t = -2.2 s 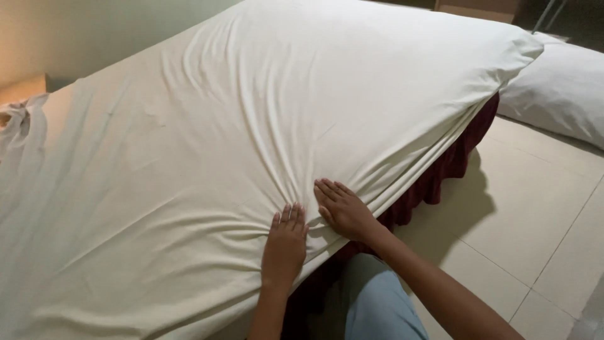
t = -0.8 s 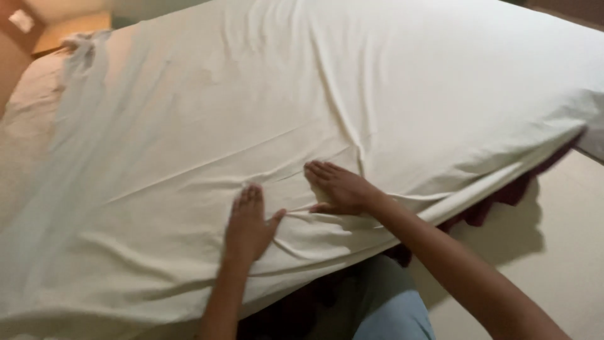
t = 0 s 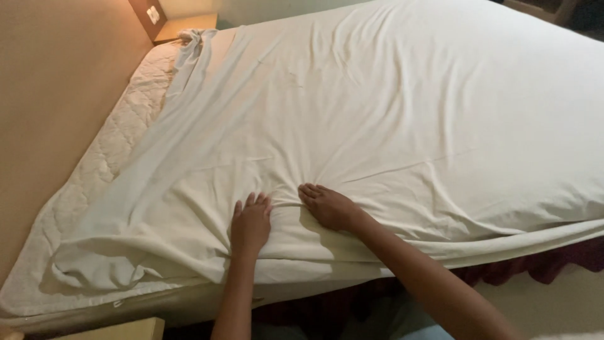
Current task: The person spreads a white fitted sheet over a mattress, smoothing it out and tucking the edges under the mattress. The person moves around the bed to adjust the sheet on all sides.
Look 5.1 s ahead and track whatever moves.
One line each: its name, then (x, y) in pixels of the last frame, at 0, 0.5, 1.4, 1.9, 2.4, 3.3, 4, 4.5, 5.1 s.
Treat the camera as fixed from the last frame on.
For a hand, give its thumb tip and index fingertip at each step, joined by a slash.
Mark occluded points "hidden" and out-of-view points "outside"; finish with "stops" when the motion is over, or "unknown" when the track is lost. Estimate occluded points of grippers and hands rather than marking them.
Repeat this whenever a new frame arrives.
white fitted sheet: (368, 127) (357, 121) (298, 140) (257, 163) (280, 152) (382, 103) (325, 136) (226, 163) (273, 135)
left hand: (269, 207)/(267, 197) (257, 198)/(250, 186) (175, 223)/(135, 221) (155, 238)/(144, 233) (155, 245)/(140, 239) (413, 157)/(409, 142) (262, 177)/(247, 166) (157, 225)/(129, 221) (172, 232)/(152, 226)
right hand: (310, 207)/(300, 192) (266, 203)/(273, 178) (204, 229)/(211, 197) (182, 217)/(187, 212) (171, 251)/(170, 231) (448, 160)/(463, 151) (288, 168)/(290, 147) (166, 234)/(160, 213) (188, 234)/(187, 214)

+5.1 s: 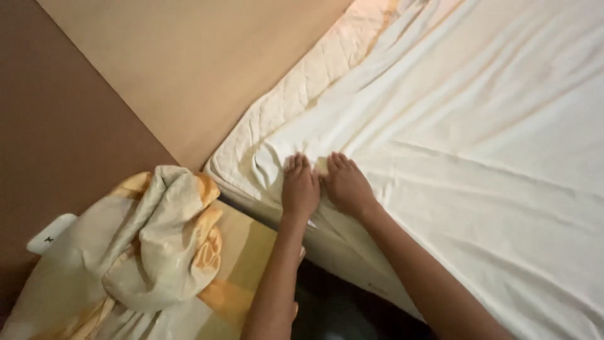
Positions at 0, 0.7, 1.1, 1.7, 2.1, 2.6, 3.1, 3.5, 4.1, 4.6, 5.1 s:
white fitted sheet: (481, 137) outside outside outside outside outside outside outside outside outside outside
left hand: (313, 166)/(301, 150) (383, 144)/(373, 121) (452, 153)/(443, 130) (556, 223)/(549, 195) outside (570, 283)/(580, 254) (579, 250)/(562, 209) (557, 247)/(558, 223) outside outside outside
right hand: (324, 175)/(331, 156) (409, 154)/(426, 130) (492, 166)/(517, 142) (582, 252)/outside outside (577, 288)/outside (580, 251)/outside (594, 260)/outside outside outside outside

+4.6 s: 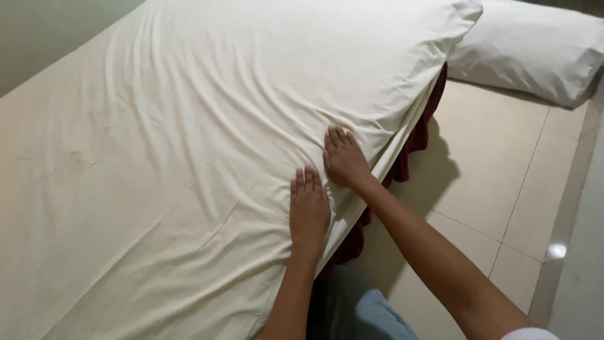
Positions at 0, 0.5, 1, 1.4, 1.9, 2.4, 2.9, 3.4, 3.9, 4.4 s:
white fitted sheet: (198, 132) (187, 136) (152, 182) (97, 229) (90, 235) (79, 244) (76, 250) (12, 302) outside (64, 259)
left hand: (325, 186)/(312, 168) (292, 185)/(272, 172) (175, 260)/(144, 257) (143, 316)/(120, 305) (131, 324)/(113, 314) outside outside outside outside outside
right hand: (325, 152)/(329, 132) (296, 168)/(314, 137) (191, 264)/(197, 213) (183, 257)/(174, 239) (174, 279)/(171, 249) outside/(99, 323) outside outside outside outside

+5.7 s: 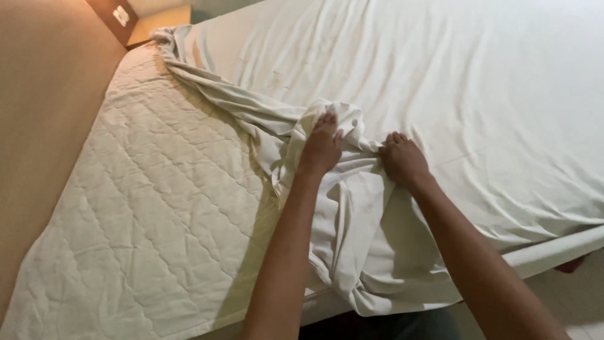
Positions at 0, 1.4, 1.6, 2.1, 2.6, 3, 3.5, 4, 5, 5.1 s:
white fitted sheet: (444, 123) (339, 148) (296, 156) (290, 159) (309, 149) (292, 155) (286, 151) (307, 153) (319, 155) (320, 152)
left hand: (340, 131)/(333, 115) (80, 242)/(91, 231) (32, 311)/(34, 314) (85, 280)/(43, 279) (159, 233)/(122, 233) (116, 254)/(112, 258) (119, 273)/(91, 272) (112, 296)/(70, 317) (93, 325)/outside (104, 301)/(55, 316)
right hand: (384, 158)/(385, 153) (166, 303)/(164, 279) outside/(142, 332) outside/(129, 331) (206, 237)/(208, 213) (187, 243)/(175, 228) (166, 273)/(165, 250) (169, 333)/(162, 297) outside outside/(146, 322)

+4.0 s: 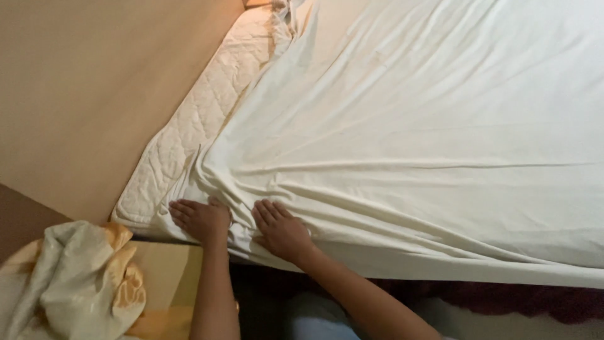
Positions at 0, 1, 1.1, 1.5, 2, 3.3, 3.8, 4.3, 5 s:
white fitted sheet: (425, 123) (440, 130) (448, 125) (472, 125) (460, 137) (400, 119) (416, 113) (416, 113) (420, 108)
left hand: (213, 195)/(179, 199) (190, 214)/(160, 213) (207, 196)/(173, 192) (330, 177)/(310, 160) (340, 177)/(328, 159) (354, 130)/(338, 116) (354, 142)/(344, 130) stops
right hand: (255, 239)/(256, 208) (237, 268)/(235, 235) (248, 251)/(243, 221) (407, 178)/(419, 164) (420, 177)/(433, 161) (364, 133)/(377, 115) (371, 139)/(373, 139) (362, 143)/(376, 117) (364, 140)/(375, 126)

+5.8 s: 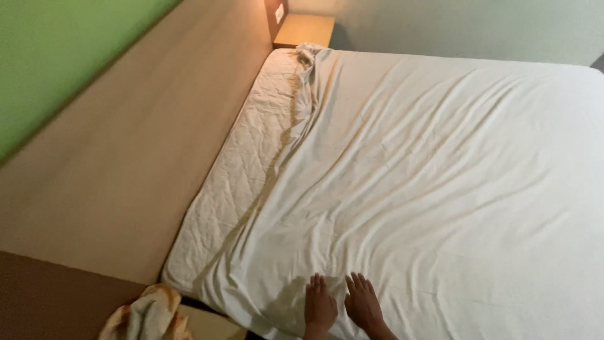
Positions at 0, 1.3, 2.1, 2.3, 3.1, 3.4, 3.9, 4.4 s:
white fitted sheet: (429, 184) (345, 195) (305, 194) (304, 193) (304, 193) (281, 194) (292, 183) (401, 170)
left hand: (330, 292)/(319, 274) (267, 262)/(246, 251) (216, 267)/(206, 265) (221, 268)/(209, 265) (228, 269)/(212, 263) (195, 274)/(181, 272) (211, 267)/(197, 268) (277, 230)/(265, 220)
right hand: (348, 295)/(348, 276) (263, 250)/(255, 237) (222, 256)/(215, 250) (224, 256)/(214, 250) (229, 258)/(215, 253) (201, 266)/(191, 257) (207, 260)/(201, 247) (305, 224)/(309, 208)

